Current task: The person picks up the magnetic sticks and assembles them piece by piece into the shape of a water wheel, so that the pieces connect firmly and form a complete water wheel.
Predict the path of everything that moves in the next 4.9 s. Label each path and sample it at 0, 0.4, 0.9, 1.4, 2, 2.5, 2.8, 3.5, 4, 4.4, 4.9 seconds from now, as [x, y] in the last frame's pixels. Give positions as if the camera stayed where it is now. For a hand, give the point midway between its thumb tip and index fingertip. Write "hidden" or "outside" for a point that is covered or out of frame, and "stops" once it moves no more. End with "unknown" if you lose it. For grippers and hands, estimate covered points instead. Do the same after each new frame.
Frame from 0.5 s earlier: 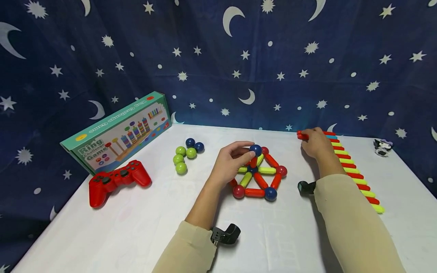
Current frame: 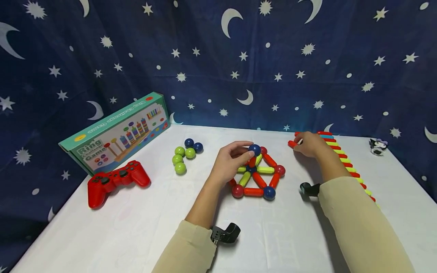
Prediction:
red magnetic stick: [293, 144] [278, 145] [270, 152] stops
red magnetic stick: [299, 134] [299, 134] [299, 134] [299, 135] [299, 135] [299, 143] [299, 142] [287, 147] [284, 160] stops
right hand: [297, 146] [279, 148] [272, 155] [284, 140] [301, 139] [301, 145] [298, 144] [285, 146] [283, 162] stops

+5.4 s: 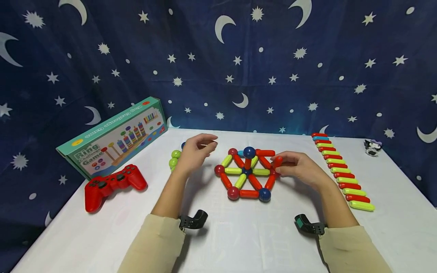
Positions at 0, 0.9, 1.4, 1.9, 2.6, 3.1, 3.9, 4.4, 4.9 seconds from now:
red magnetic stick: [265, 153] [265, 153] [265, 153] [265, 153] hidden hidden [265, 153] [261, 145] [259, 140]
red magnetic stick: [277, 162] [278, 162] [277, 162] [278, 162] [278, 165] [278, 164] [277, 163] [270, 151] [264, 143]
blue magnetic ball: [195, 150] [198, 149] [222, 138] [275, 136] [285, 154] [282, 154] [281, 153] [273, 140] [267, 133]
left hand: [218, 142] [199, 149] [224, 137] [276, 135] [291, 152] [286, 151] [233, 146] [226, 153] [225, 159]

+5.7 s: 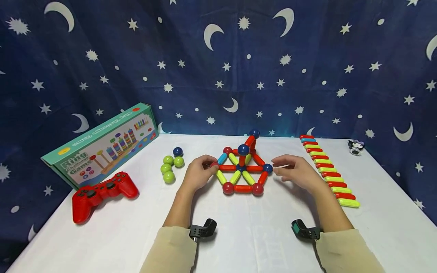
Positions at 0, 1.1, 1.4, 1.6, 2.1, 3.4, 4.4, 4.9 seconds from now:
yellow-green magnetic stick: [348, 203] [346, 203] [346, 205] [345, 208] [324, 199] [259, 148] stops
right hand: [275, 167] [353, 205] [353, 209] [352, 211] [327, 201] [259, 151] [259, 150] [308, 165]

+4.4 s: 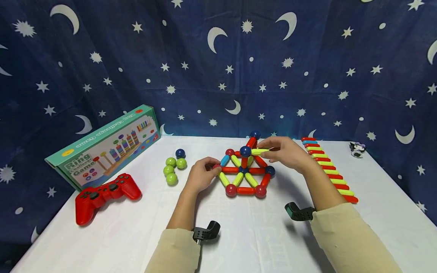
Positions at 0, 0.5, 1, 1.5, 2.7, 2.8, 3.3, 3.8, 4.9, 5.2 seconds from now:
red magnetic stick: [350, 199] [350, 199] [350, 199] [346, 201] [288, 163] [282, 160] [273, 159] stops
left hand: [222, 166] [222, 166] [222, 166] [222, 166] [222, 167] [222, 167] [222, 167] [222, 166] [183, 149] [186, 148]
right hand: [262, 152] [310, 167] [348, 192] [352, 203] [286, 164] [281, 162] [272, 161] stops

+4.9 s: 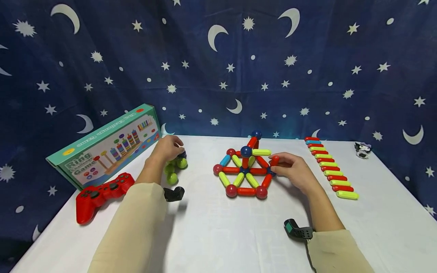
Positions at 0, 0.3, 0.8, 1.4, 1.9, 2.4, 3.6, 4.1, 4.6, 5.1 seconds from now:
red magnetic stick: [252, 143] [252, 143] [252, 143] hidden hidden hidden [244, 140] [242, 144] stops
red magnetic stick: [256, 146] [256, 146] [256, 146] hidden hidden hidden [240, 143] [234, 147] stops
blue magnetic ball: [257, 135] [257, 135] [257, 135] [257, 135] [257, 135] hidden [241, 132] [233, 136] stops
yellow-green magnetic stick: [262, 152] [262, 152] [262, 152] [262, 152] [262, 152] [262, 152] [258, 144] stops
red magnetic stick: [274, 161] [274, 161] [275, 161] [274, 163] [274, 162] [274, 163] [265, 148] [260, 146] stops
blue magnetic ball: [182, 154] [184, 153] [236, 127] [283, 149] [276, 152] [277, 153] [267, 138] [262, 135] [258, 135] [258, 135]
left hand: [183, 148] [186, 148] [239, 124] [288, 147] [284, 152] [275, 149] [222, 155] [222, 162] [227, 162] [228, 162]
right hand: [273, 164] [273, 164] [273, 163] [274, 163] [273, 164] [272, 166] [268, 172] [274, 167] [275, 166] [302, 162]

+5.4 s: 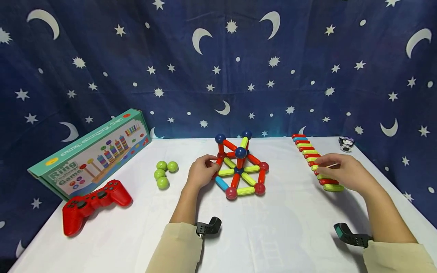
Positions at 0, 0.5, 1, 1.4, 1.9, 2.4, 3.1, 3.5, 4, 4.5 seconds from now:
yellow-green magnetic stick: [333, 188] [332, 189] [316, 187] [285, 161] [260, 152] [254, 151] stops
red magnetic stick: [328, 182] [328, 182] [328, 182] [328, 182] [328, 182] [328, 182] [328, 182] [328, 182] [326, 184] [314, 187]
right hand: [318, 168] [338, 191] [318, 191] [285, 165] [259, 154] [255, 152] [281, 158] [315, 172] [333, 185] [317, 189]

